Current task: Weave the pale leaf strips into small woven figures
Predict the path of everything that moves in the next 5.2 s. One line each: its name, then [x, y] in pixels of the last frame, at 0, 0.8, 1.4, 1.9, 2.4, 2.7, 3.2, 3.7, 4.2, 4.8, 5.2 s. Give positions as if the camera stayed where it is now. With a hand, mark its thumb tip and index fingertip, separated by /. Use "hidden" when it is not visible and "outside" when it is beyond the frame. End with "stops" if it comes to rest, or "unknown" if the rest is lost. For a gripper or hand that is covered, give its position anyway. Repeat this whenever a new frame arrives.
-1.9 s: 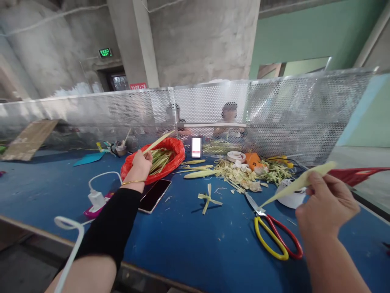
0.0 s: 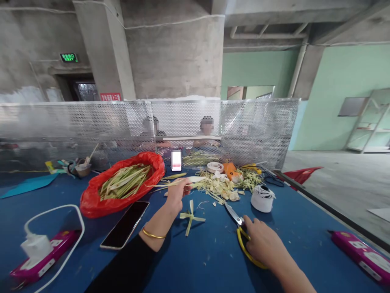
narrow pale husk strip: [186, 181] [182, 179] [188, 188] [191, 185] [208, 201] [217, 224] [207, 191] [197, 192] [201, 198] [199, 198] [188, 211]
red and yellow scissors: [243, 230] [204, 200] [217, 206] [222, 205] [225, 192] [221, 197] [235, 193] [232, 203] [233, 207] [234, 213] [215, 208]
left hand: [191, 178]/[188, 179] [185, 175]/[184, 177] [195, 184]/[194, 184] [199, 184]/[198, 186] [217, 210]/[213, 212] [221, 236]/[218, 236] [216, 195]/[214, 200] [204, 182]/[206, 193] [210, 188]/[211, 200] [204, 184]/[207, 186] [194, 199]/[196, 203]
right hand: [256, 238]/[244, 220] [207, 195]/[207, 198] [207, 196]/[210, 204] [218, 205]/[223, 202] [217, 195]/[221, 187] [212, 203]/[214, 193] [222, 189]/[227, 185] [222, 205]/[222, 195] [222, 206]/[221, 201] [236, 210]/[232, 205] [195, 236]/[186, 234]

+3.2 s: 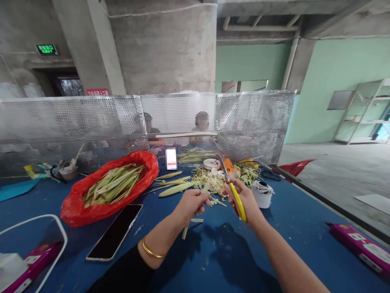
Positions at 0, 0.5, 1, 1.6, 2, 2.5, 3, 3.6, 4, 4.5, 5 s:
narrow pale husk strip: [204, 190] [194, 192] [198, 199] [196, 199] [184, 214] [197, 218] [194, 205] [198, 203] [196, 203] [199, 202] [205, 203]
red and yellow scissors: [234, 193] [232, 204] [233, 208] [232, 212] [225, 214] stops
left hand: [213, 195]/[211, 200] [200, 181]/[203, 192] [207, 188]/[208, 200] [200, 184]/[204, 186] [190, 201]/[193, 205] [201, 208]/[205, 219] [203, 212]/[203, 216] [203, 214]/[202, 217] [203, 215]/[201, 218] [203, 216]/[203, 218] [209, 219]/[206, 217]
right hand: [220, 188]/[225, 183] [220, 205]/[219, 193] [220, 205]/[219, 200] [234, 208]/[230, 204] [192, 243]/[182, 240] [205, 235]/[197, 235] [205, 219]/[199, 222] [204, 220]/[201, 223] [204, 222]/[199, 227] [204, 218]/[207, 219] [204, 218]/[210, 209]

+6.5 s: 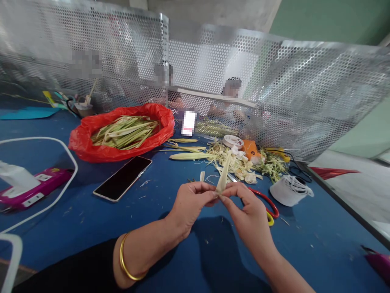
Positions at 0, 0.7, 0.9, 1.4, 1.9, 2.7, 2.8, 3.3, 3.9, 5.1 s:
narrow pale husk strip: [223, 177] [226, 179] [224, 177] [219, 175] [222, 175] [224, 178] [223, 178] [218, 176] [215, 176] [227, 181]
right hand: [223, 194]/[223, 199] [222, 193]/[229, 192] [224, 192]/[228, 197] [224, 194]/[218, 195] [225, 193]/[222, 196] [225, 191]/[232, 187] [225, 190]/[232, 191] [223, 194]/[218, 196] [226, 192]/[218, 197] [224, 191]/[230, 187]

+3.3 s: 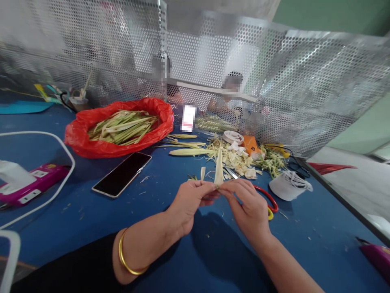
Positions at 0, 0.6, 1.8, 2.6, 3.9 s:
narrow pale husk strip: [219, 172] [216, 172] [228, 177] [213, 174] [224, 176]
right hand: [224, 190]/[219, 192] [226, 187]/[219, 192] [224, 187]/[231, 182] [225, 189]/[217, 189] [223, 187]/[229, 185]

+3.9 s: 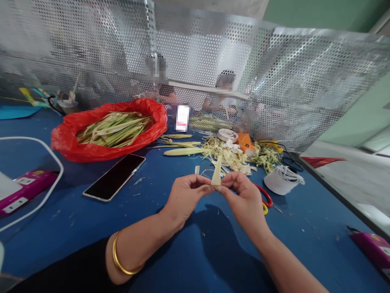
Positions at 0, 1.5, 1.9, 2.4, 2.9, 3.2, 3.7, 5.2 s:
right hand: [217, 185]/[223, 183] [217, 186]/[221, 181] [218, 185]/[225, 180] [218, 186]/[213, 188] [219, 184]/[223, 172] [217, 185]/[219, 186] [217, 186]/[213, 190] [217, 186]/[216, 190]

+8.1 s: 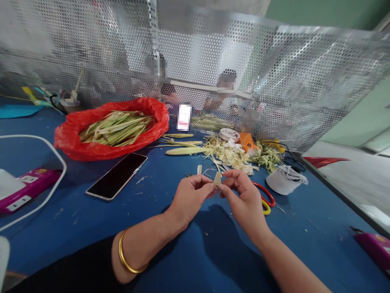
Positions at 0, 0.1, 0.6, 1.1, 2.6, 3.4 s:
right hand: [220, 184]/[223, 178] [220, 184]/[222, 182] [219, 186]/[216, 188] [217, 185]/[220, 184] [219, 185]/[220, 183] [220, 184]/[217, 186]

